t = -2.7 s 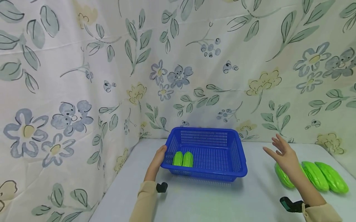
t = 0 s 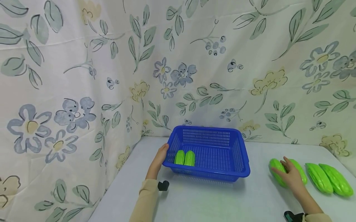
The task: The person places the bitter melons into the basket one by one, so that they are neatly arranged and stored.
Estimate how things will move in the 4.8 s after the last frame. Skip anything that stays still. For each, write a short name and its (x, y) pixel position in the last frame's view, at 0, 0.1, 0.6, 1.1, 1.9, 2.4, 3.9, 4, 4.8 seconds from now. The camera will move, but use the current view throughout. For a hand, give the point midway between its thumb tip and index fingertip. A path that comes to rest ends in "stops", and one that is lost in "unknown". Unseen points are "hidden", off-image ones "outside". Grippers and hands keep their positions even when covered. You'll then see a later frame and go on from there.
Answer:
green bitter melon: (279, 172) (278, 172) (280, 172) (280, 171) (279, 164) (275, 158) (244, 140) (241, 140) (224, 136)
right hand: (281, 161) (280, 162) (280, 164) (281, 163) (280, 156) (276, 150) (244, 133) (241, 132) (223, 130)

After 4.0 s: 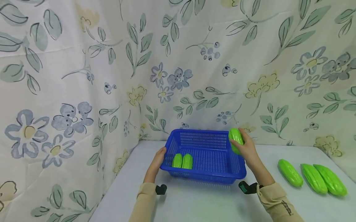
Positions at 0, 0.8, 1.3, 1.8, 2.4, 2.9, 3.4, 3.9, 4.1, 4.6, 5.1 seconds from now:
green bitter melon: (236, 141) (220, 138) (210, 139) (203, 140) (199, 143) (199, 148) (199, 152) (199, 152) (198, 153) (196, 161) (197, 162)
right hand: (237, 134) (219, 132) (210, 133) (203, 133) (199, 136) (198, 141) (199, 145) (199, 145) (198, 146) (198, 148) (199, 149)

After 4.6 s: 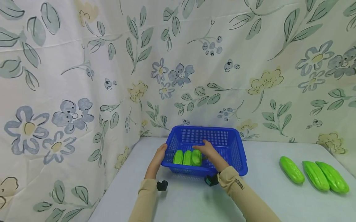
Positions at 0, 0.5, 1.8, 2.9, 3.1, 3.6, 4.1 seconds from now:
right hand: (199, 145) (200, 146) (206, 143) (238, 136) (249, 136) (269, 142) (283, 149)

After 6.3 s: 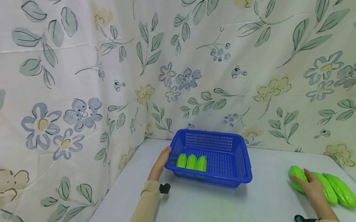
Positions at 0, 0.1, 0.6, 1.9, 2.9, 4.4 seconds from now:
green bitter melon: (299, 179) (299, 179) (298, 178) (280, 160) (254, 147) (224, 146)
right hand: (303, 173) (302, 173) (303, 173) (286, 154) (255, 140) (224, 141)

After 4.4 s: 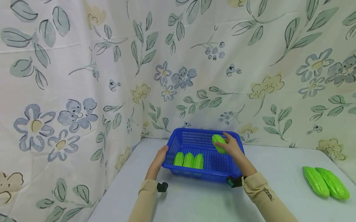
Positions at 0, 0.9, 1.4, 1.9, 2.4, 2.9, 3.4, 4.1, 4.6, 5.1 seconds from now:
green bitter melon: (220, 144) (213, 151) (212, 154) (211, 157) (209, 162) stops
right hand: (220, 138) (214, 145) (213, 149) (211, 152) (212, 152) (213, 153) (217, 153) (225, 149) (240, 146) (246, 147)

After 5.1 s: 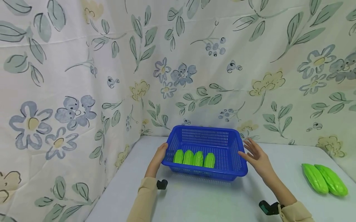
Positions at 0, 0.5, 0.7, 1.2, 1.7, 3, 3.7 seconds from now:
right hand: (246, 145) (251, 146) (255, 148) (266, 150) (279, 154) (312, 160) (319, 166)

